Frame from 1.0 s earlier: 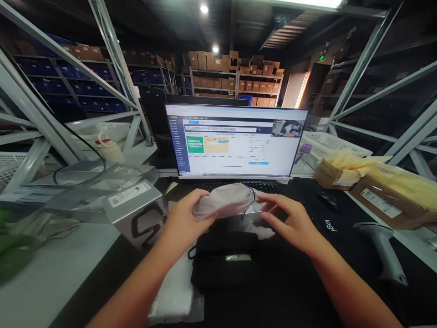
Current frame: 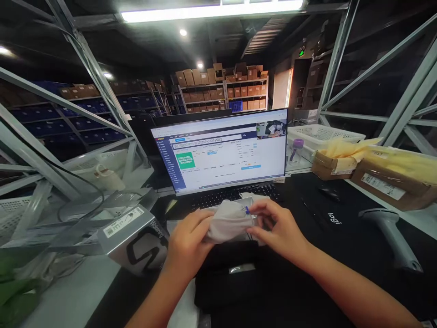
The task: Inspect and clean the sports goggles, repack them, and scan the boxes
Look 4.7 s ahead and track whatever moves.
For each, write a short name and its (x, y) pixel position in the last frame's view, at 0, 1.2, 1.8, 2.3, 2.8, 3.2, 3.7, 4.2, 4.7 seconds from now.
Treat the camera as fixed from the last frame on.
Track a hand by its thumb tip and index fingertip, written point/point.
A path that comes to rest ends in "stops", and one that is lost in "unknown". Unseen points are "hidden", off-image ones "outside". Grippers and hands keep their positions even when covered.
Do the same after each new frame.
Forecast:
grey drawstring pouch: (231, 220) (226, 219) (223, 225) (236, 230) (238, 232) (244, 231) (249, 212) (239, 196) (237, 237)
red-framed sports goggles: hidden hidden hidden hidden hidden hidden hidden (301, 185) (324, 172)
left hand: (216, 228)/(218, 221) (207, 223)/(211, 216) (211, 225)/(213, 220) (219, 236)/(228, 227) (212, 236)/(220, 234) (228, 248)/(221, 224) (216, 225)/(211, 214) (192, 229)/(199, 239) (203, 249)/(214, 250)
right hand: (249, 228)/(249, 213) (257, 222)/(252, 201) (256, 233)/(253, 247) (262, 239)/(251, 209) (254, 230)/(258, 242) (258, 233)/(264, 249) (259, 212)/(258, 208) (306, 174)/(306, 169) (335, 160)/(336, 155)

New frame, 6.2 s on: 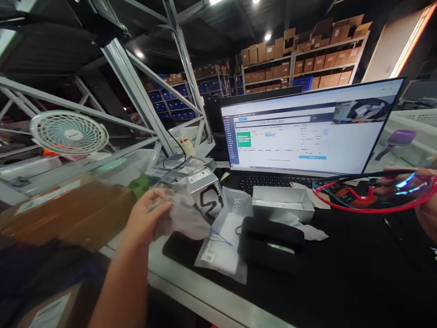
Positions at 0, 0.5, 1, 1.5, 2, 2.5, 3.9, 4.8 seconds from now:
grey drawstring pouch: (183, 217) (172, 209) (190, 221) stops
red-framed sports goggles: hidden hidden (327, 198) (301, 202) (291, 207) (280, 187) (281, 192) (301, 206)
white cleaning cloth: (315, 197) (315, 197) (315, 197) (315, 197) (315, 197) (315, 197) (334, 203) (320, 219)
left hand: (174, 200)/(162, 198) (160, 199)/(156, 195) (202, 207)/(198, 198) (284, 212)/(294, 193) (281, 218)/(282, 206) (281, 205)/(277, 194) (276, 200)/(271, 201) (299, 225)/(297, 222)

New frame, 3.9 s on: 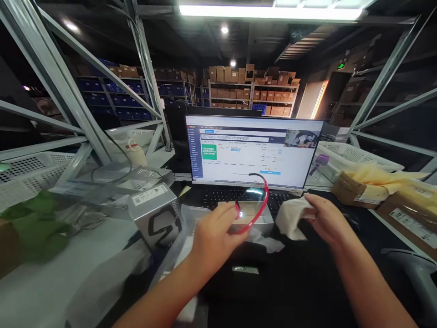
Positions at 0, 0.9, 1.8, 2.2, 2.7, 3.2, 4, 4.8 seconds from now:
red-framed sports goggles: (249, 211) (268, 226) (268, 233) (272, 226) (260, 234) (263, 263) (260, 259) (254, 251)
white cleaning cloth: (292, 218) (285, 241) (281, 230) (288, 243) (315, 208) (289, 276) (277, 255) (271, 258)
left hand: (245, 221)/(239, 223) (267, 247)/(265, 243) (261, 237)/(262, 238) (261, 240)/(265, 239) (236, 234)/(246, 238) (259, 252)/(257, 257) (258, 246)/(255, 254) (249, 238)/(248, 246)
right hand: (301, 195)/(300, 205) (285, 234)/(298, 231) (286, 215)/(298, 227) (283, 220)/(298, 227) (323, 214)/(341, 218) (276, 258)/(296, 265) (279, 254)/(286, 244) (276, 253)/(274, 255)

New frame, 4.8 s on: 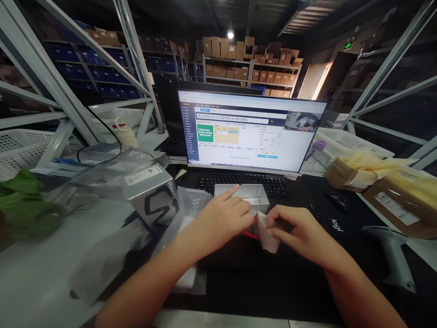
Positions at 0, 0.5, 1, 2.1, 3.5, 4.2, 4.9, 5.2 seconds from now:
red-framed sports goggles: (251, 228) (258, 237) (258, 235) (260, 229) (258, 235) (257, 235) (262, 238) (263, 236)
white cleaning cloth: (267, 233) (285, 242) (282, 241) (304, 199) (275, 234) (278, 242) (279, 234) (279, 235)
left hand: (245, 217)/(245, 223) (252, 225)/(248, 228) (252, 227)/(248, 231) (244, 224)/(243, 225) (252, 229)/(248, 230) (253, 229)/(246, 232) (258, 234)/(251, 238) (258, 233)/(254, 233)
right hand: (272, 229)/(270, 231) (282, 243)/(304, 240) (278, 244)/(304, 236) (307, 180)/(311, 171) (275, 248)/(298, 238) (273, 248)/(296, 244) (271, 253)/(288, 243) (273, 247)/(287, 236)

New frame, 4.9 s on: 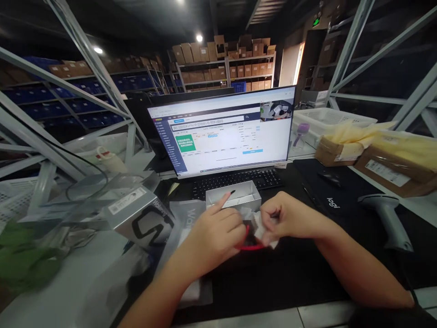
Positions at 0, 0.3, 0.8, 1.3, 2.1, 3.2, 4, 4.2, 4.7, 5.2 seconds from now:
red-framed sports goggles: (249, 237) (249, 235) (247, 227) (234, 204) (215, 195) (238, 201) (237, 197) (242, 208) (234, 201) (249, 208)
white cleaning cloth: (264, 230) (263, 231) (287, 174) (279, 184) (246, 185) (248, 186) (238, 201) (251, 196) (236, 210) (256, 182)
left hand: (245, 234)/(240, 239) (244, 233)/(241, 234) (236, 227)/(234, 229) (223, 211)/(221, 213) (218, 204)/(214, 203) (231, 213)/(237, 204) (228, 215)/(231, 213) (230, 219)/(241, 212) (230, 218)/(231, 217) (239, 220)/(247, 214)
right hand: (257, 251)/(274, 236) (257, 245)/(271, 230) (296, 158)/(296, 154) (277, 166)/(279, 166) (250, 184)/(249, 179) (238, 188)/(248, 188) (223, 213)/(252, 214) (245, 188)/(264, 190) (217, 225)/(250, 227) (255, 176)/(260, 179)

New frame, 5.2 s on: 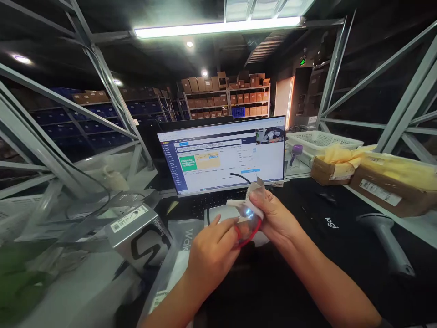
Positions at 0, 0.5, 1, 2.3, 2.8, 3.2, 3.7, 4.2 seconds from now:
red-framed sports goggles: (244, 225) (237, 212) (238, 228) (225, 242) (226, 238) (229, 229) (217, 211) (209, 210)
white cleaning cloth: (250, 200) (237, 224) (246, 206) (239, 248) (230, 249) (263, 213) (255, 198) (234, 214)
left hand: (235, 238)/(242, 231) (230, 236)/(233, 231) (231, 233)/(235, 232) (222, 239)/(227, 225) (223, 241)/(230, 225) (210, 230)/(214, 221) (204, 220)/(205, 208) (207, 219)/(207, 210)
right hand: (248, 195)/(254, 197) (227, 223)/(237, 211) (242, 202)/(247, 200) (241, 253)/(257, 246) (233, 250)/(254, 247) (255, 220)/(275, 210) (263, 191)/(253, 191) (241, 210)/(232, 211)

